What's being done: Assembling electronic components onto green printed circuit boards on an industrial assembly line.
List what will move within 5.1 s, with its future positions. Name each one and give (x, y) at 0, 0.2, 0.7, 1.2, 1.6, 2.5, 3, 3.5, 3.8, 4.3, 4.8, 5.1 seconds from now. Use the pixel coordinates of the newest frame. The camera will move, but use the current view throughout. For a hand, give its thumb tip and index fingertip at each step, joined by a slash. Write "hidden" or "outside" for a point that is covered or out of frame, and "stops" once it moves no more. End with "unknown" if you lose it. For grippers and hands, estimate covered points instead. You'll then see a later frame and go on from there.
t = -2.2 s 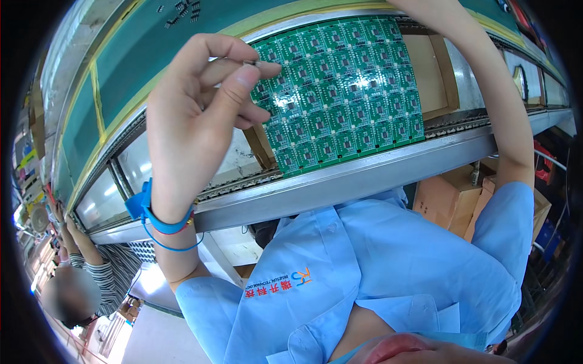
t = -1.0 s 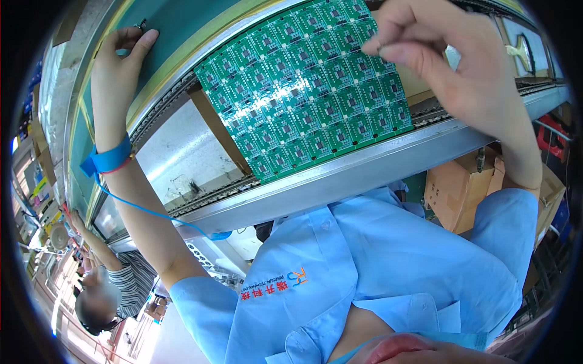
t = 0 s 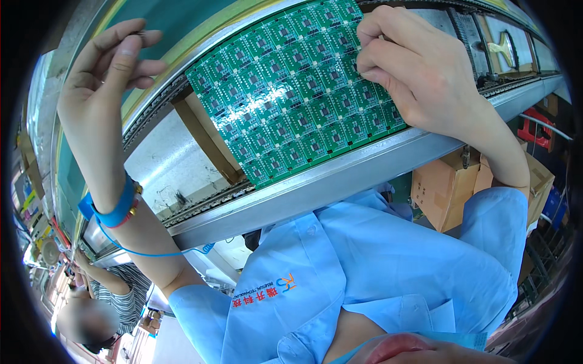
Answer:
small black pin connector: (139, 33) (202, 32) (262, 39) (291, 89) (312, 68) hidden hidden hidden hidden hidden hidden hidden
small black pin connector: hidden hidden hidden hidden hidden hidden (137, 65) (203, 75) (264, 93) (312, 61) hidden hidden
small black pin connector: hidden hidden hidden hidden hidden hidden (379, 65) (353, 71) hidden hidden hidden hidden
left hand: (133, 40)/(142, 24) (199, 35)/(206, 18) (256, 48)/(264, 36) (249, 100)/(279, 86) (271, 109)/(302, 74) (121, 58)/(115, 62) (127, 68)/(130, 46) (184, 80)/(189, 71) (229, 105)/(249, 91) (281, 113)/(310, 59) (183, 58)/(180, 24) (111, 69)/(101, 73)
right hand: (374, 64)/(372, 59) (380, 76)/(382, 64) outside outside outside outside (391, 61)/(378, 52) (380, 70)/(366, 64) (368, 11)/outside outside outside (430, 24)/(428, 21)

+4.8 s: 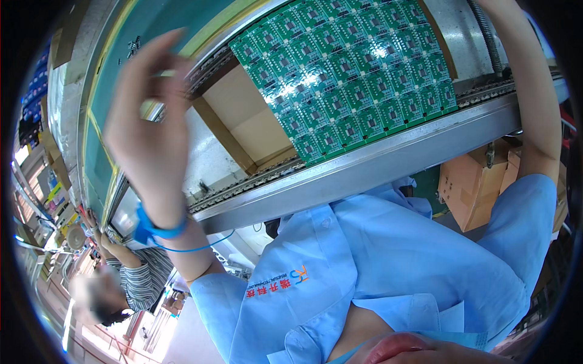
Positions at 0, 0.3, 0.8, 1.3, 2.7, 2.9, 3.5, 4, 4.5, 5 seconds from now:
green circuit board panel: (351, 75) (351, 75) (351, 75) (351, 75) (350, 66) (338, 71) (302, 87) stops
small black pin connector: hidden (429, 5) (436, 41) hidden hidden hidden hidden hidden hidden hidden
small black pin connector: hidden hidden hidden hidden hidden hidden hidden (276, 113) (317, 107) hidden
left hand: (181, 69)/(172, 39) (123, 79)/(115, 83) (109, 87)/(109, 83) (125, 81)/(129, 66) (130, 80)/(122, 78) (143, 63)/(134, 66) (129, 64)/(127, 59) (235, 118)/(250, 105) (286, 146)/(308, 114) (132, 51)/(122, 51)
right hand: outside (434, 5)/(432, 2) (449, 53)/(456, 48) (457, 41)/(453, 33) (451, 39)/(444, 27) (437, 46)/(433, 30) outside outside outside (327, 118)/(311, 117)

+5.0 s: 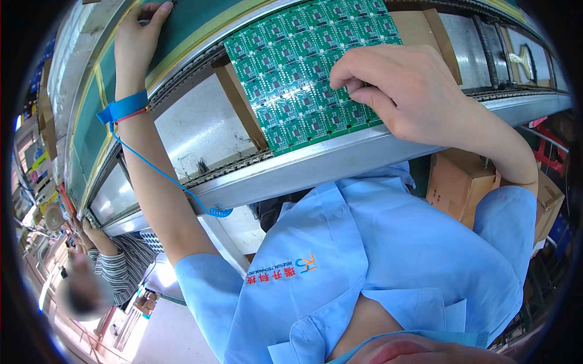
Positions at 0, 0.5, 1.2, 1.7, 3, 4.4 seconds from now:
small black pin connector: hidden hidden (291, 70) (352, 74) hidden hidden
left hand: (166, 7)/(153, 7) (150, 4)/(148, 2) (260, 68)/(278, 61) (312, 107)/(347, 76) (146, 12)/(147, 11) (127, 31)/(131, 24)
right hand: (361, 91)/(350, 85) (366, 71)/(349, 67) outside (405, 3)/outside (423, 71)/(415, 59) (170, 32)/(148, 24)

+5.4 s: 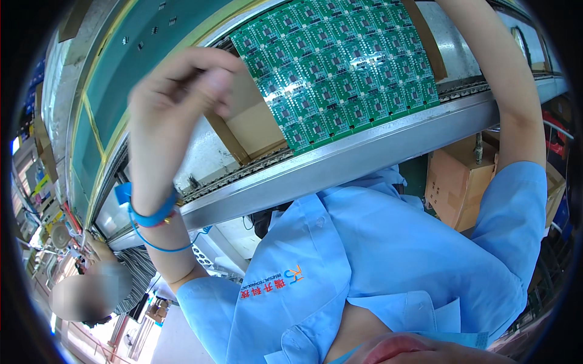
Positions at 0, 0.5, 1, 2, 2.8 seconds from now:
small black pin connector: (231, 73) (320, 98) hidden hidden hidden
small black pin connector: hidden hidden hidden (240, 90) (317, 80)
left hand: (225, 75)/(237, 69) (296, 119)/(315, 100) (292, 121)/(311, 100) (231, 92)/(236, 77) (286, 119)/(309, 85)

